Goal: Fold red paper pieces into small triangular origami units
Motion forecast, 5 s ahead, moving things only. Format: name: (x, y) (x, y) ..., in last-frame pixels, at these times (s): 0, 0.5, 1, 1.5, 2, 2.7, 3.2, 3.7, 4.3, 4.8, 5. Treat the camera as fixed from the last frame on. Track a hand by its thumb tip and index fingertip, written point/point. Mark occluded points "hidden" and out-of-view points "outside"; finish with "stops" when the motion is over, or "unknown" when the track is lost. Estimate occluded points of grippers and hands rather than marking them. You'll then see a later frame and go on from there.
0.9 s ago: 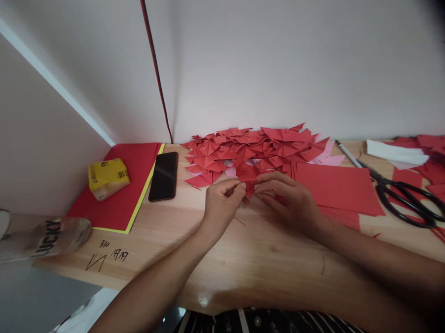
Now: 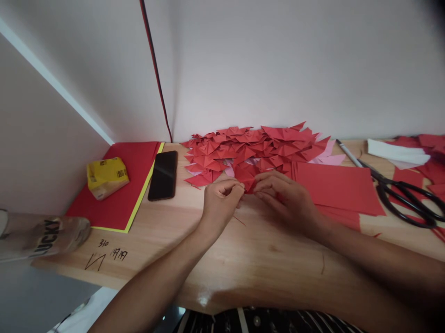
left hand: (242, 186)/(244, 201) (253, 188)/(248, 197) (251, 192)/(249, 197) (247, 191)/(251, 195) (253, 190)/(253, 194) (253, 194)/(251, 202) (251, 188)/(247, 197) (252, 192)/(255, 203) (256, 195)/(255, 208) (251, 192)/(252, 206) (249, 193)/(249, 208)
right hand: (260, 192)/(256, 196) (260, 187)/(261, 190) (257, 187)/(258, 190) (255, 187)/(263, 193) (257, 186)/(265, 194) (257, 192)/(262, 199) (258, 194)/(252, 190) (259, 188)/(263, 190) (258, 187)/(263, 191) (258, 185)/(261, 185) (255, 189)/(259, 195)

